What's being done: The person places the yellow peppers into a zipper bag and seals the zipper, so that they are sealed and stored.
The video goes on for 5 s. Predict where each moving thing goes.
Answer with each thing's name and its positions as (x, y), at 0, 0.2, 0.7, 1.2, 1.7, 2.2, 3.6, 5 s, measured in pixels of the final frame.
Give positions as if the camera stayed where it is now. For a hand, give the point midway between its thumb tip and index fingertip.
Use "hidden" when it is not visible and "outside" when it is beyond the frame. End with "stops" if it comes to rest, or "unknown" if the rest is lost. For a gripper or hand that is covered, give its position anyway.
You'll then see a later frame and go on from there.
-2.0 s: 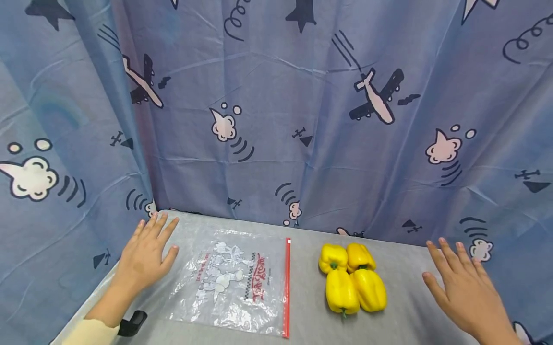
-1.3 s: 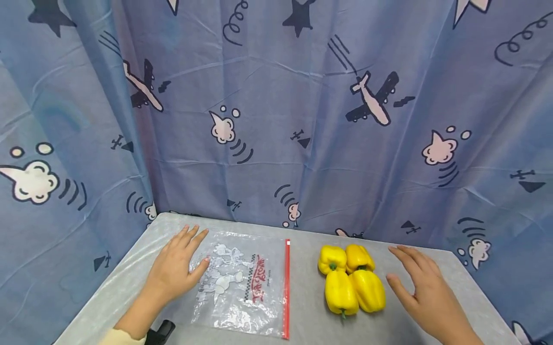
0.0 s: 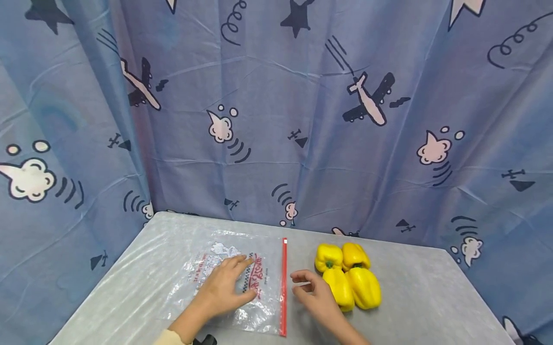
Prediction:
left hand: (265, 274) (267, 278) (275, 288) (274, 292) (273, 291) (271, 288) (271, 287) (275, 278)
right hand: (300, 282) (298, 283) (295, 284) (293, 284) (295, 282) (291, 284) (285, 285) (278, 277)

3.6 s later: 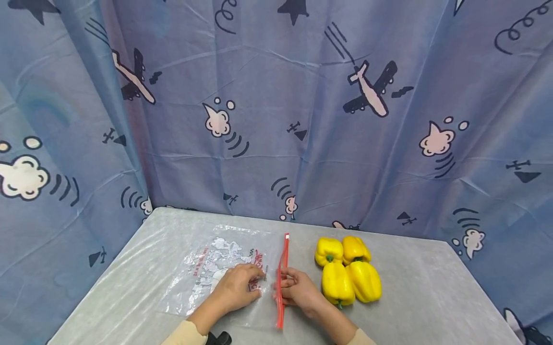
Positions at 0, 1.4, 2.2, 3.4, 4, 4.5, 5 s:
left hand: (271, 282) (274, 273) (281, 269) (278, 266) stops
right hand: (285, 280) (278, 272) (279, 265) (311, 264) (354, 254) (373, 263) (372, 269)

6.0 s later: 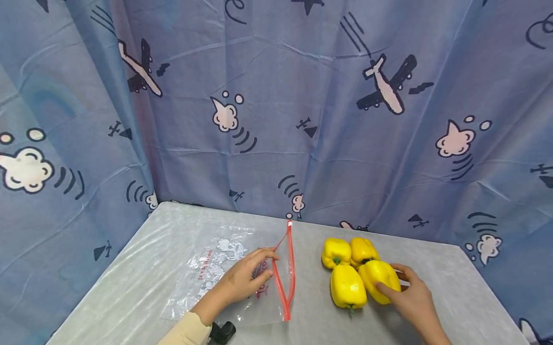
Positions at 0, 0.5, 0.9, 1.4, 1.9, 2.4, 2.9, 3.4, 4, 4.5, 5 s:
yellow bell pepper: (379, 281) (386, 275) (362, 271) (317, 271) (302, 276) (290, 276) (280, 279) (275, 278) (269, 278) stops
right hand: (392, 270) (397, 263) (373, 259) (328, 261) (309, 267) (300, 269) (296, 272) (295, 273) (290, 273) (289, 272) (307, 266)

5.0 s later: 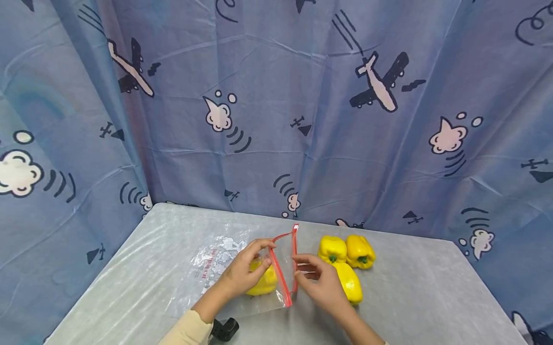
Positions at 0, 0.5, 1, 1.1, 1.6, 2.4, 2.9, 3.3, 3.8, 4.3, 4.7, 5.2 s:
yellow bell pepper: (347, 283) (347, 283) (347, 283) (341, 283) (342, 283) (342, 284) (328, 280) (317, 277) (302, 277) (296, 280) (294, 281) (287, 278)
right hand: (302, 265) (322, 266) (346, 265) (348, 267) (349, 277) (352, 280) (341, 274) (330, 269) (319, 268) (312, 270) (311, 271) (306, 269)

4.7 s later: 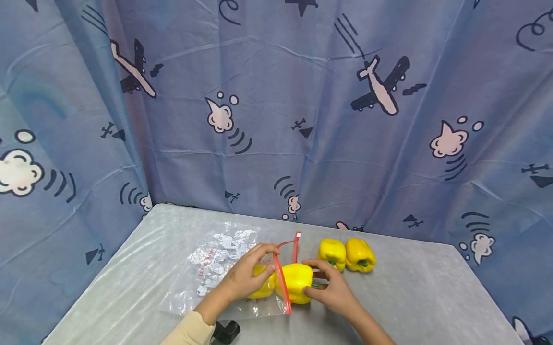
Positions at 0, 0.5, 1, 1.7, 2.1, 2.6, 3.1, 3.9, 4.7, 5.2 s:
yellow bell pepper: (294, 283) (287, 280) (282, 279) (274, 279) (266, 280) (261, 280) stops
right hand: (311, 273) (306, 271) (304, 271) (295, 271) (289, 273) (287, 273) (306, 263) (342, 245) (365, 241) (367, 246)

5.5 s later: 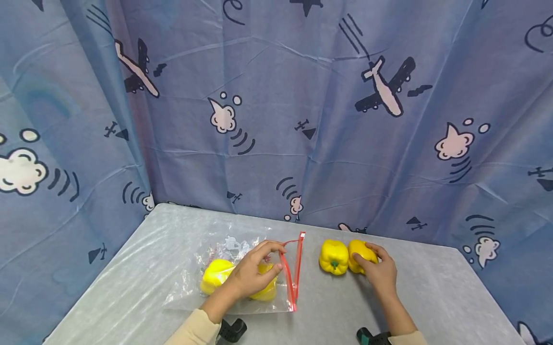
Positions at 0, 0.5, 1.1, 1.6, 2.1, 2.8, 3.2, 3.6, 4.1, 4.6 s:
yellow bell pepper: (363, 257) (365, 256) (369, 252) (344, 250) (314, 261) (298, 263) (295, 262) (291, 264) stops
right hand: (370, 249) (374, 248) (378, 243) (355, 243) (323, 253) (305, 255) (304, 254) (300, 256) (306, 260) (305, 261)

